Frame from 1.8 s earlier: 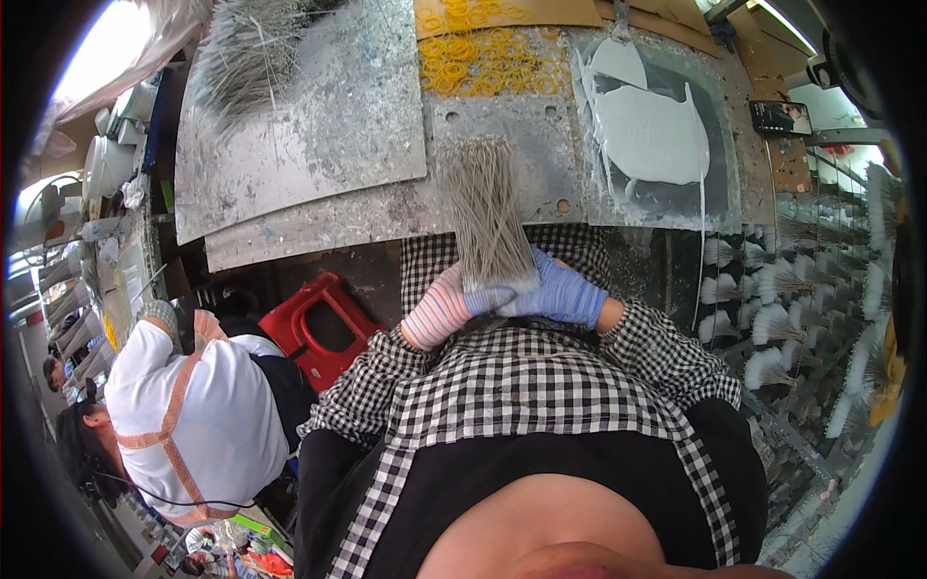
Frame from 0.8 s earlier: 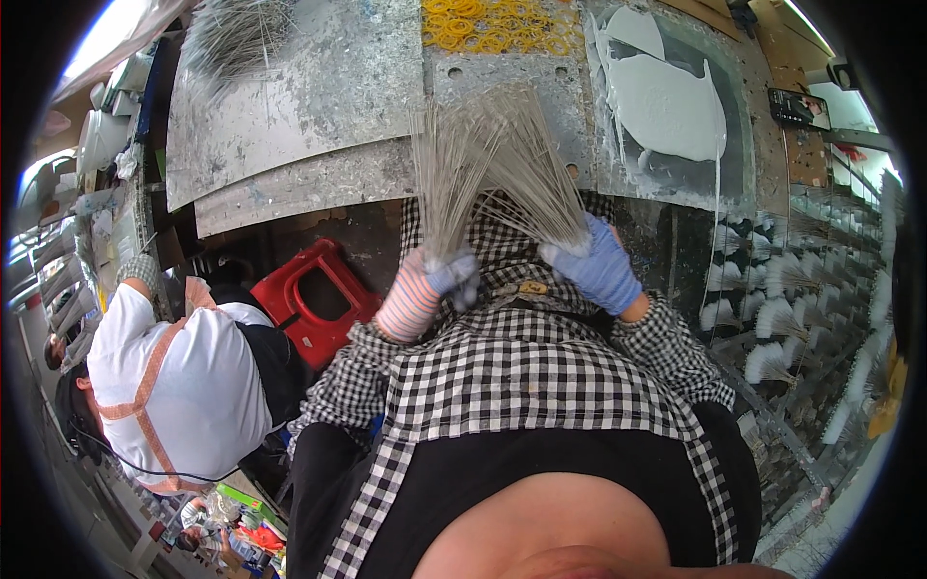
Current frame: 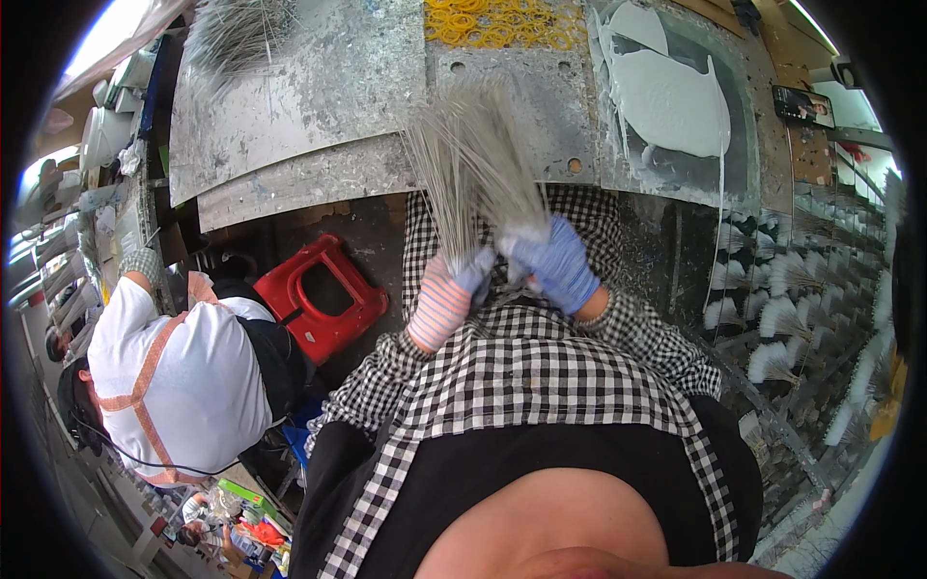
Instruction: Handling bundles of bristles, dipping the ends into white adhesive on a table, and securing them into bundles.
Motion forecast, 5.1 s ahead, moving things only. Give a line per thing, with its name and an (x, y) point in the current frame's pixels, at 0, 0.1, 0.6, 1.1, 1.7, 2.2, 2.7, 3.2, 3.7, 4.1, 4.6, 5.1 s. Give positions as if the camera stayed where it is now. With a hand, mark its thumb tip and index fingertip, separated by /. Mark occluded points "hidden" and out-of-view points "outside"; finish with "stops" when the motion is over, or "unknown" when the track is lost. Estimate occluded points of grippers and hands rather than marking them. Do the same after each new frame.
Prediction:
bundle of grey bristles: (475, 174) (492, 161) (531, 151) (642, 118) (674, 185) (505, 164) (507, 179) (470, 216) (448, 169) (441, 138) (433, 106) (427, 80)
left hand: (484, 249)/(477, 257) (457, 260)/(452, 262) (437, 237)/(431, 256) (382, 225)/(378, 239) (419, 219)/(408, 202) (536, 270)/(527, 230) (534, 287)/(530, 243) (469, 231)/(480, 147) (528, 199)/(542, 98) (505, 125)/(509, 89) (476, 102)/(459, 61) (464, 84)/(474, 46)
right hand: (504, 235)/(502, 236) (535, 207)/(536, 209) (530, 241)/(531, 235) (594, 194)/(579, 189) (560, 208)/(562, 187) (495, 247)/(493, 219) (497, 259)/(499, 259) (499, 294)/(499, 276) (545, 174)/(546, 100) (348, 131)/outside (391, 195)/(383, 87) (515, 167)/outside

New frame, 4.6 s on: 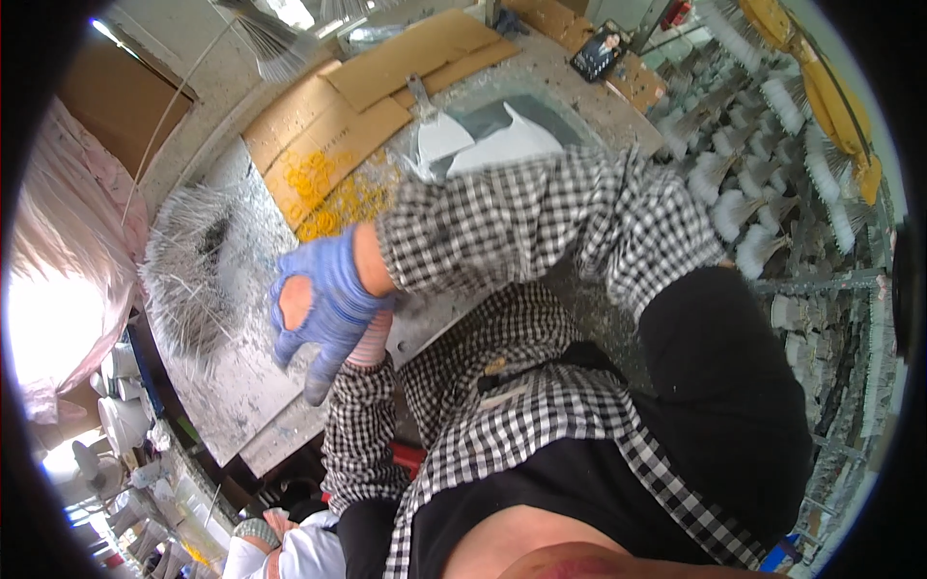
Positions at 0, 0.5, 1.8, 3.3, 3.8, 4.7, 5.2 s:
bundle of grey bristles: (337, 339) (325, 321) (439, 315) (432, 356) (428, 313) (423, 360) (380, 312)
left hand: (375, 290)/(345, 270) (345, 310)/(336, 275) (366, 432)/(328, 417) (479, 382)/(463, 347) (471, 358)/(466, 328) (438, 337)/(391, 300) (426, 264)/(411, 241)
right hand: (338, 415)/(303, 352) (386, 361)/(281, 257) (464, 372)/(467, 365) (461, 395)/(462, 389) (473, 388)/(466, 382) (462, 340)/(412, 285) (343, 356)/(293, 330)

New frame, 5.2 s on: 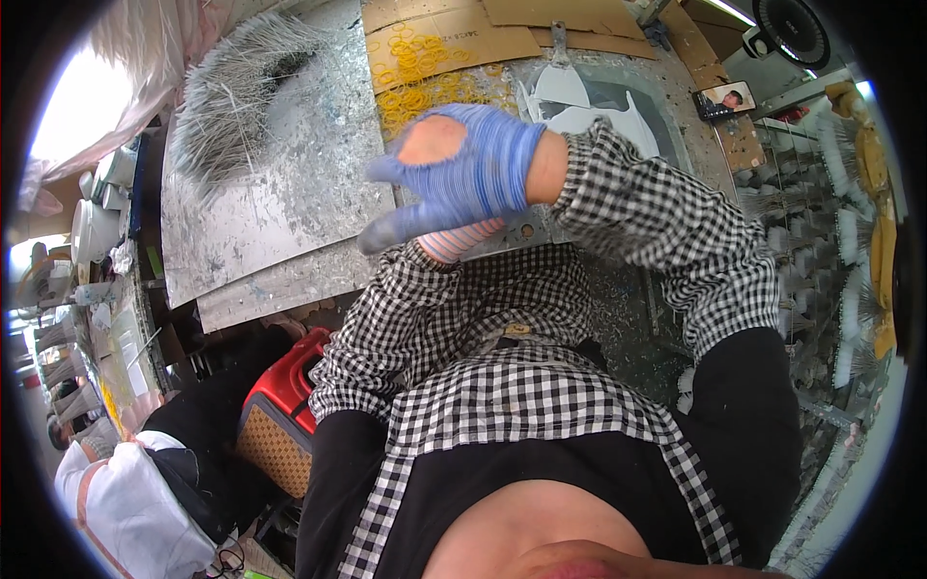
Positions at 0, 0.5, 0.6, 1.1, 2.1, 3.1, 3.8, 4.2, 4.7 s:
bundle of grey bristles: (450, 200) (429, 141) (425, 130) (478, 173) (487, 136) hidden hidden hidden hidden
left hand: (510, 181)/(506, 154) (490, 147)/(488, 109) (468, 142)/(462, 115) (528, 202)/(505, 117) (541, 157)/(521, 83) (533, 158)/(548, 137) (646, 128)/(658, 121) stops
right hand: (388, 226)/(344, 174) (359, 207)/(293, 83) (434, 183)/(388, 35) (465, 261)/(443, 199) (454, 187)/(455, 141) (443, 198)/(447, 179) (577, 156)/(605, 120) (588, 152)/(587, 126) (573, 166)/(586, 126)

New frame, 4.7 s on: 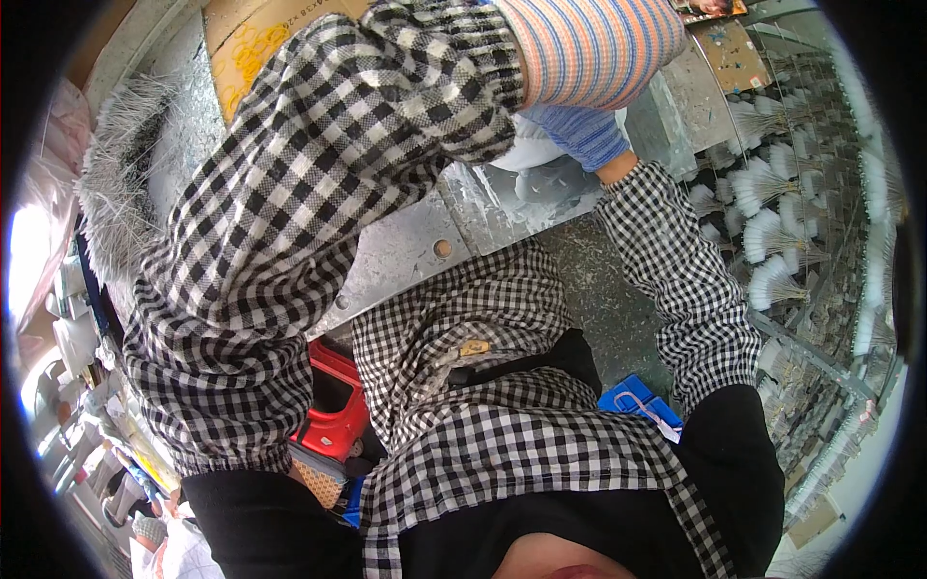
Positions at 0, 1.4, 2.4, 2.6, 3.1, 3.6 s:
bundle of grey bristles: hidden hidden (360, 216) (249, 231) (206, 188) (242, 245)
yellow rubber band: hidden hidden hidden hidden (250, 148) (330, 118)
left hand: (607, 58)/(617, 38) (619, 82)/(658, 51) (353, 246)/(337, 215) (297, 235)/(283, 200) (252, 173)/(240, 156) (296, 222)/(286, 217)
right hand: (514, 115)/(521, 61) (511, 114)/(529, 62) (293, 86)/(297, 70) (289, 83)/(290, 69) (268, 133)/(268, 116) (311, 198)/(283, 124)

